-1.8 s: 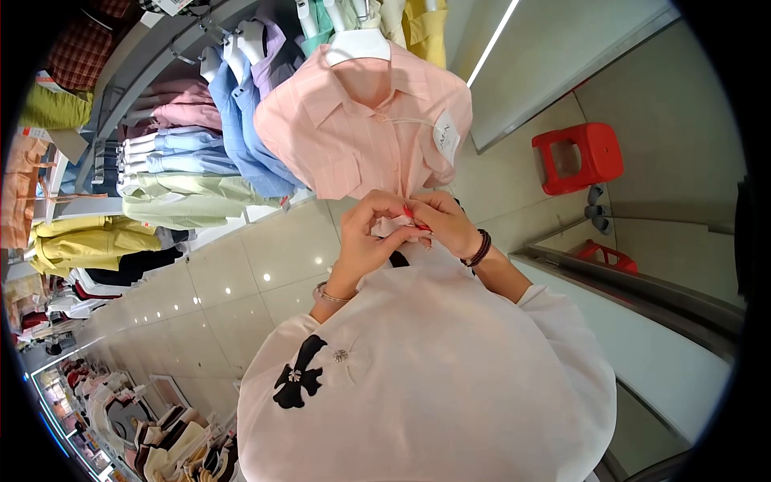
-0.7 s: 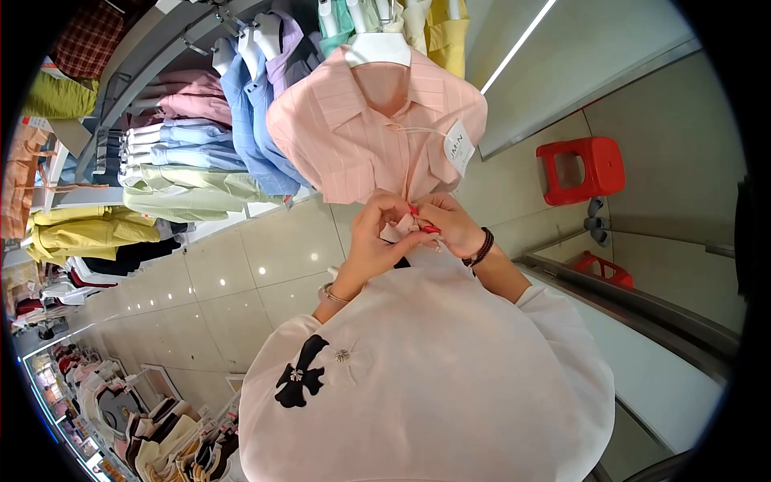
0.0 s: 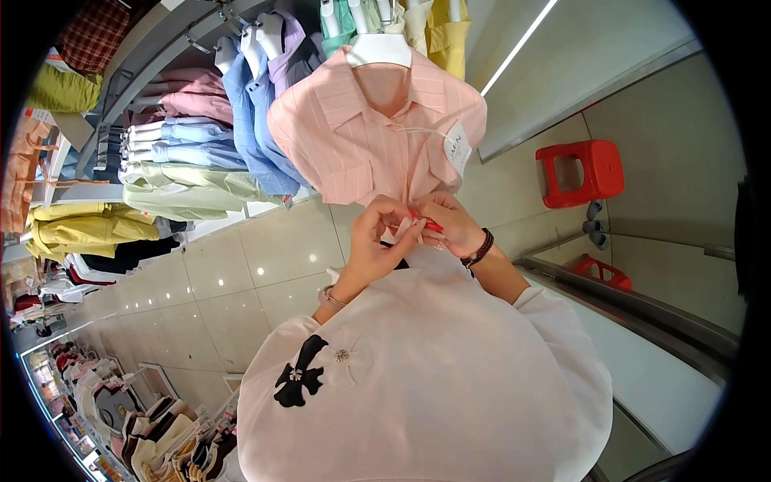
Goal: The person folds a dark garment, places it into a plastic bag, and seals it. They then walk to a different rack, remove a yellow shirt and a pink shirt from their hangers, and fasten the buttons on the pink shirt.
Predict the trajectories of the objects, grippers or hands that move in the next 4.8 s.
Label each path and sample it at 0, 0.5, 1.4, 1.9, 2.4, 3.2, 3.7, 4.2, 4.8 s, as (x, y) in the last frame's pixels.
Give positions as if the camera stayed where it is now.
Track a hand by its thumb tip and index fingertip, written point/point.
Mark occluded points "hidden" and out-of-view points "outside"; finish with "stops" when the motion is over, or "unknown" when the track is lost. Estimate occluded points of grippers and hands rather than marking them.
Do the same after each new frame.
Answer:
left hand: (418, 227)/(406, 214) (400, 221)/(392, 210) (388, 232)/(382, 236) (380, 233)/(383, 240) (375, 249)/(378, 252) (360, 236)/(365, 229) (359, 240)/(366, 233) (361, 237)/(367, 235) (364, 229)/(365, 235)
right hand: (418, 207)/(423, 228) (420, 212)/(425, 223) (430, 218)/(445, 229) (415, 224)/(422, 220) (398, 200)/(402, 193) (433, 234)/(440, 226) (438, 223)/(441, 215) (423, 233)/(434, 232) (432, 217)/(422, 224)

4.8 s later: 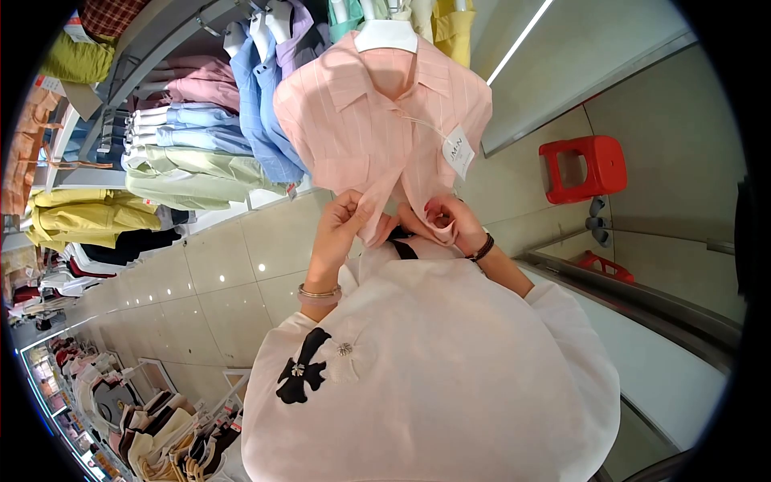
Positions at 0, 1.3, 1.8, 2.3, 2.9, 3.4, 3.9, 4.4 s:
left hand: (371, 204)/(372, 210) (399, 216)/(399, 218) (398, 210)/(397, 214) (396, 207)/(395, 208) (398, 206)/(397, 207) stops
right hand: (439, 197)/(429, 206) (418, 222)/(421, 222) (420, 219)/(419, 215) (420, 215)/(416, 212) (418, 212)/(419, 211) (420, 221)/(423, 218) (418, 221)/(420, 216) (413, 223)/(415, 217)

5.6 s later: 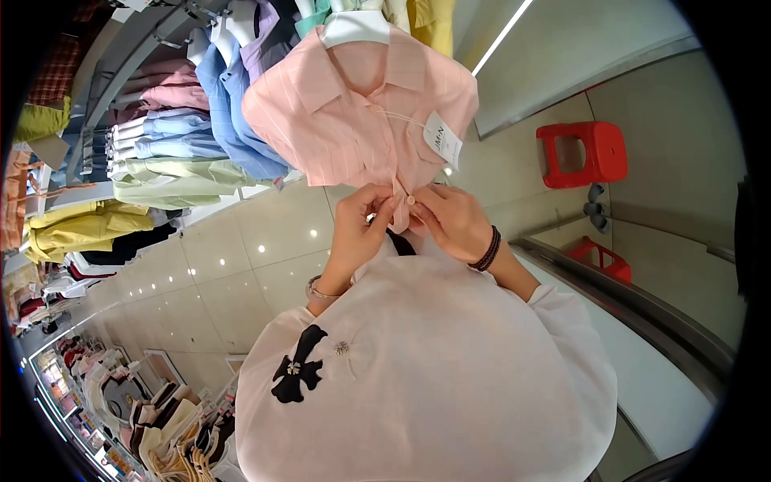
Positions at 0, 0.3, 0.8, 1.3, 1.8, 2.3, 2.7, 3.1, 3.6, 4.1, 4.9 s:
pink short-sleeved shirt: (369, 119) (371, 124) (368, 137) (363, 135) (361, 134) stops
left hand: (394, 200)/(395, 198) (400, 209)/(401, 207) (400, 224)/(399, 219) (399, 237)/(397, 225) (401, 234)/(402, 226) (386, 230)/(386, 223) (382, 228)/(386, 219) (375, 223)/(376, 218) (369, 221)/(367, 214) (373, 223)/(369, 215) (377, 221)/(370, 212)
right hand: (420, 211)/(422, 206) (427, 226)/(425, 219) (416, 239)/(414, 231) (406, 244)/(413, 235) (405, 241)/(414, 233) (394, 249)/(415, 235) (391, 246)/(411, 233) (388, 230)/(401, 222) (377, 234)/(388, 239) (378, 238)/(392, 245) (382, 234)/(397, 244)

